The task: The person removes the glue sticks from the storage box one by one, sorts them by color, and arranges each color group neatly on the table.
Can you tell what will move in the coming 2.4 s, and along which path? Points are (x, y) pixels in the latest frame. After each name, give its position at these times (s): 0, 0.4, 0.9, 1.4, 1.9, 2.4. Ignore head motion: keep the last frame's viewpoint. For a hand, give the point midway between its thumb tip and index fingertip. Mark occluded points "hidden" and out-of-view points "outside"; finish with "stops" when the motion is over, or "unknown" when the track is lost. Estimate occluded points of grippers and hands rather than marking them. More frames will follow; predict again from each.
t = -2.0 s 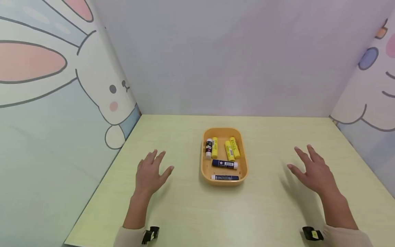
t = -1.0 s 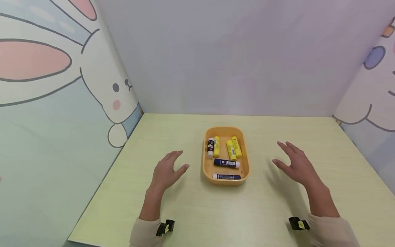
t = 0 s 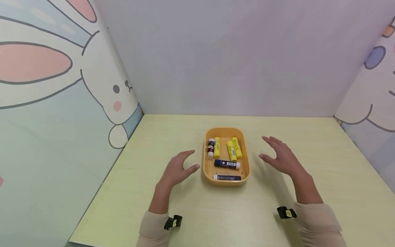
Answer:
left hand: (197, 159) (199, 158) (203, 160) (206, 160) stops
right hand: (264, 147) (259, 145) (252, 146) (244, 146) (239, 145) (234, 149)

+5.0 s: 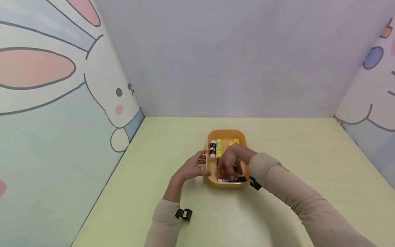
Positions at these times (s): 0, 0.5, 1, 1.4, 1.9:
dark blue glue stick: (232, 180) (233, 179) (235, 176) (237, 173) (244, 164)
right hand: (226, 181) (228, 181) (231, 178) (232, 174) (238, 163)

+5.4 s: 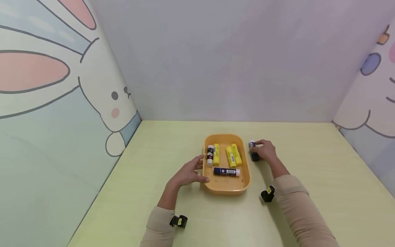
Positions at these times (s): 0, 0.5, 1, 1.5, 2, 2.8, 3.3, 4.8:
dark blue glue stick: (254, 151) (255, 151) (254, 151) (255, 151) (256, 151) (257, 152) (261, 153) (261, 153)
right hand: (255, 148) (256, 148) (256, 148) (258, 148) (259, 147) (260, 146) (258, 142) (256, 139)

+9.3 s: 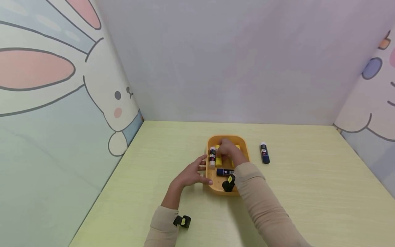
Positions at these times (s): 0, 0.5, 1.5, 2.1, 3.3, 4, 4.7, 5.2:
yellow glue stick: (218, 156) (217, 155) (231, 152) (242, 154) (262, 170) (269, 178) (270, 182) (270, 182)
right hand: (218, 152) (217, 150) (230, 145) (242, 147) (264, 163) (272, 173) (273, 177) (275, 178)

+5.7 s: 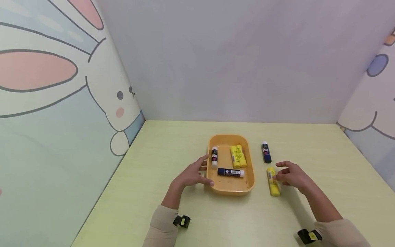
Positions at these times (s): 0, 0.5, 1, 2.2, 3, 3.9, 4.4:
right hand: (278, 173) (271, 164) (260, 157) (239, 149) (228, 160) (225, 167) (224, 170)

